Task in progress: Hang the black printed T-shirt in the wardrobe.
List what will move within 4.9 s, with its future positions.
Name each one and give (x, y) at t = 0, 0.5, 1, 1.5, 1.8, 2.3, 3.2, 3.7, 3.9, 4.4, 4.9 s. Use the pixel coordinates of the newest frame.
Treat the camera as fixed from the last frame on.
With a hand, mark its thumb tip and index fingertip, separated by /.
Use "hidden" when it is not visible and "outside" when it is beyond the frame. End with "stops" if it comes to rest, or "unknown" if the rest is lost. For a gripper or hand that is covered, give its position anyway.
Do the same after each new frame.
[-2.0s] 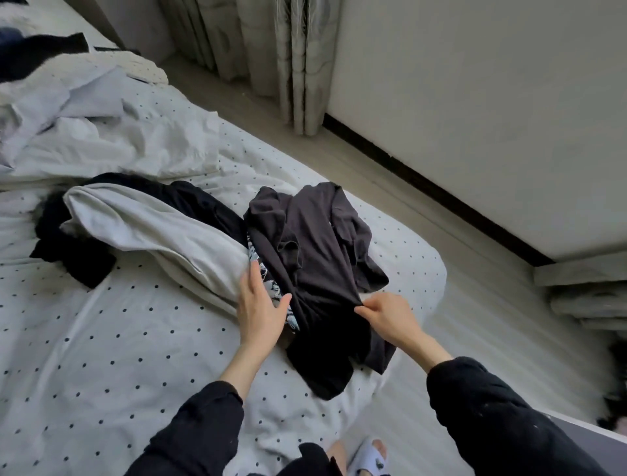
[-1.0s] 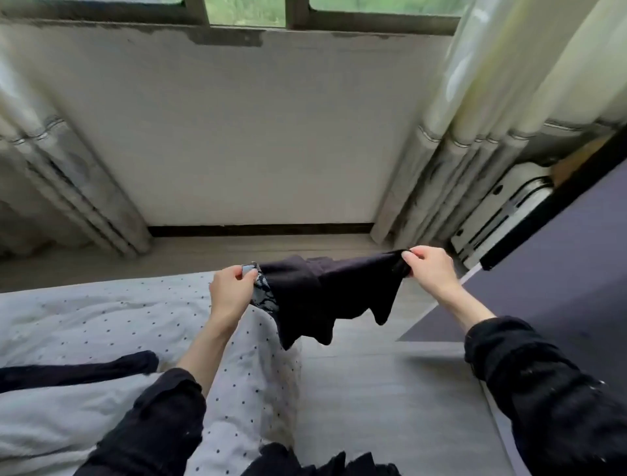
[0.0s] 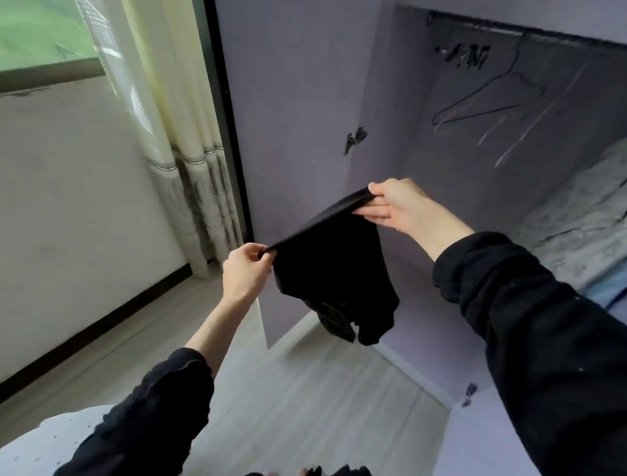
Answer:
black printed T-shirt: (338, 265) (337, 278) (359, 259) (342, 296) (346, 281) (379, 297) (386, 275) (358, 287) (356, 290) (365, 291) (374, 271)
left hand: (270, 249)/(273, 251) (331, 303)/(309, 286) (327, 268)/(329, 265) (357, 227)/(362, 233) (373, 198)/(379, 200) (389, 271)/(363, 249) (380, 228)/(384, 225) (393, 194)/(397, 197) (390, 186)/(395, 188) (357, 212)/(364, 210) (364, 233)/(364, 235)
right hand: (368, 191)/(361, 192) (367, 183)/(363, 182) (382, 154)/(377, 158) (379, 277)/(392, 264) (383, 276)/(383, 281) (397, 216)/(394, 220) (448, 190)/(435, 185) (389, 277)/(389, 238) (391, 249)/(389, 244) (415, 197)/(428, 209) (407, 181)/(417, 188)

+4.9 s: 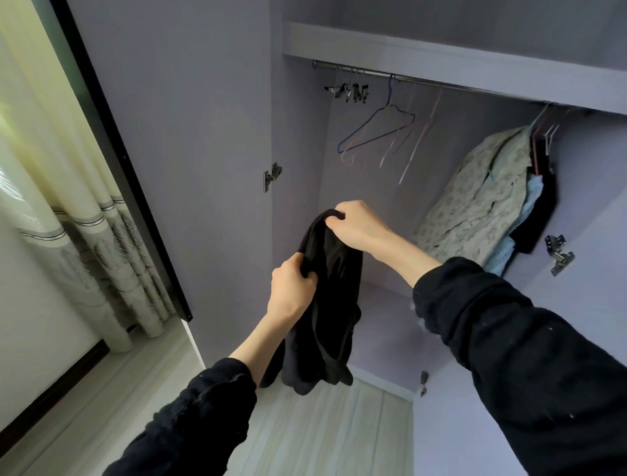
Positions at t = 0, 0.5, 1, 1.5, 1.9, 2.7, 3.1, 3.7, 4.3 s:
black printed T-shirt: (323, 309) (326, 332) (369, 278) (375, 226) (353, 212) (354, 220) (376, 223) (366, 251) (375, 240)
pink wire hanger: (420, 137) (420, 137) (420, 137) (420, 137) (420, 137) (434, 137) (440, 190) (433, 238) (458, 190)
left hand: (305, 273)/(306, 275) (261, 265)/(272, 259) (328, 214)/(325, 212) (325, 192)/(327, 189) (353, 167)/(356, 163) (343, 181)/(357, 174) (360, 185)/(372, 177) (366, 201)/(368, 199) (367, 202)/(367, 200)
right hand: (333, 218)/(344, 224) (384, 244)/(381, 248) (425, 206)/(421, 207) (424, 191)/(415, 188) (421, 152)/(424, 154) (436, 129)/(432, 125) (455, 172)/(448, 188) (453, 231)/(444, 233) (454, 211)/(461, 214)

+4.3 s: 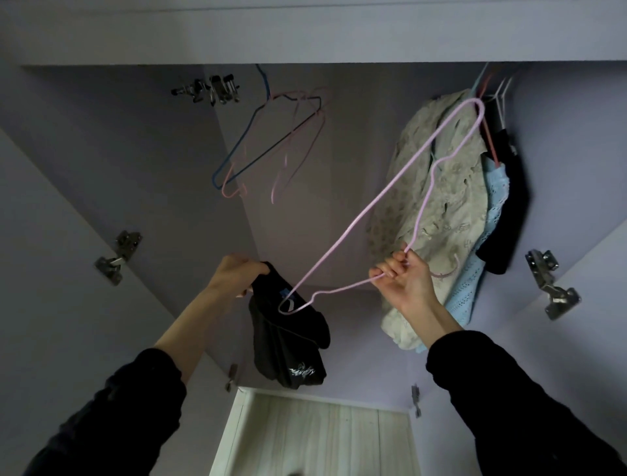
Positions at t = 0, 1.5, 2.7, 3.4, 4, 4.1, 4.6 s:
black printed T-shirt: (287, 334) (295, 321) (264, 298) (348, 347) (415, 290) (412, 272) (412, 217)
pink wire hanger: (392, 221) (319, 245) (271, 214) (340, 263) (413, 192) (423, 173) (445, 115)
left hand: (266, 270)/(260, 274) (261, 260)/(263, 262) (201, 239)/(202, 236) (261, 246)/(270, 232) (342, 142)/(373, 91) (354, 119)/(381, 57) (365, 123)/(385, 43)
right hand: (396, 247)/(404, 261) (308, 220)/(323, 244) (313, 217)/(316, 189) (328, 233)/(332, 256) (400, 192)/(389, 188) (407, 174)/(400, 171) (432, 98)/(434, 92)

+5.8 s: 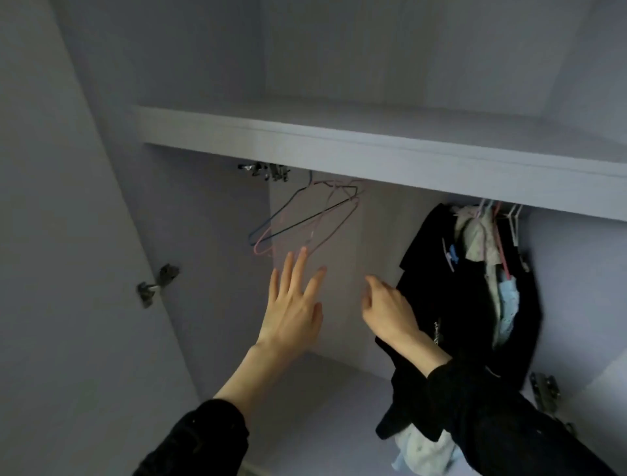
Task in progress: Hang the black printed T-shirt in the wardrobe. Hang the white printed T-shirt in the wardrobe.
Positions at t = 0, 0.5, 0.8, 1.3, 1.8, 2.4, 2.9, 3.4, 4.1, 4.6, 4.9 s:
left hand: (312, 308)/(320, 268) outside unknown
right hand: (367, 295)/(366, 276) outside outside unknown

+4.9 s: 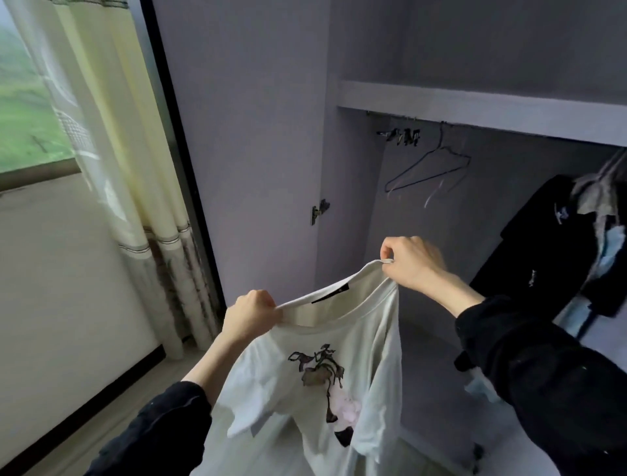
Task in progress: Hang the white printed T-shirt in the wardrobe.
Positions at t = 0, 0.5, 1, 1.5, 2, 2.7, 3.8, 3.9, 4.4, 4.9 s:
white printed T-shirt: (328, 378) (346, 379) (358, 347) (361, 354) (359, 374) (403, 304) (378, 241) (379, 245) (397, 246) (390, 248)
pink wire hanger: (444, 184) (444, 184) (444, 184) (444, 184) (444, 184) (444, 184) (456, 167) (459, 170) (482, 176) (479, 200)
left hand: (273, 312)/(274, 314) (310, 294)/(310, 294) (288, 297)/(301, 294) (289, 279)/(301, 267) (308, 295)/(319, 300) (365, 260)/(357, 264) (370, 205)/(372, 203) (371, 207)/(372, 205) (380, 212)/(384, 209) (378, 216)/(380, 211)
right hand: (392, 259)/(383, 256) (420, 307)/(415, 313) (430, 273)/(424, 280) (439, 278)/(424, 279) (431, 318)/(439, 325) (460, 273)/(459, 267) (449, 189)/(443, 179) (452, 190)/(447, 181) (478, 190)/(476, 184) (475, 218)/(472, 214)

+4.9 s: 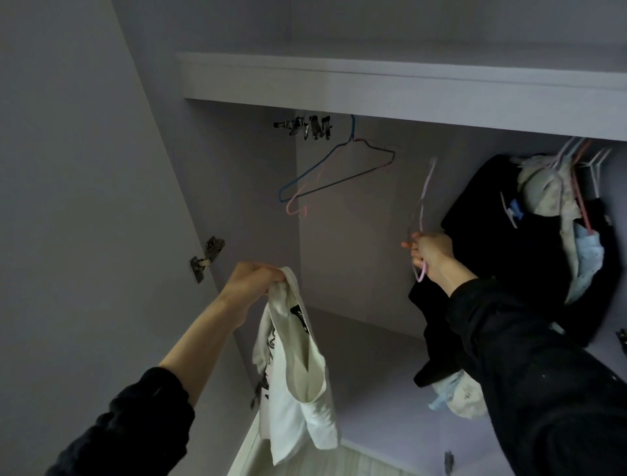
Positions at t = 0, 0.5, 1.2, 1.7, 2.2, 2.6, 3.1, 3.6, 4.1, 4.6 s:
white printed T-shirt: (296, 373) (293, 387) (320, 386) (308, 391) (303, 397) (321, 379) (341, 366) (354, 360) (351, 352) (348, 350)
pink wire hanger: (421, 226) (419, 309) (423, 360) (403, 317) (400, 263) (342, 296) (378, 300) (381, 298) (378, 276) (370, 266)
left hand: (281, 278)/(278, 281) (283, 296)/(283, 296) (295, 309)/(297, 306) (285, 303)/(289, 306) (289, 302)/(294, 309) (284, 299)/(288, 299) (263, 299)/(267, 297) (276, 300)/(279, 304) (303, 283)/(285, 303) (298, 291)/(304, 286)
right hand: (417, 239)/(413, 236) (421, 285)/(413, 295) (436, 301)/(424, 321) (436, 302)/(434, 320) (418, 277)/(429, 304) (379, 289)/(388, 315) (393, 287)/(408, 315) (384, 269)/(396, 304) (372, 270)/(374, 284) (364, 255)/(369, 270)

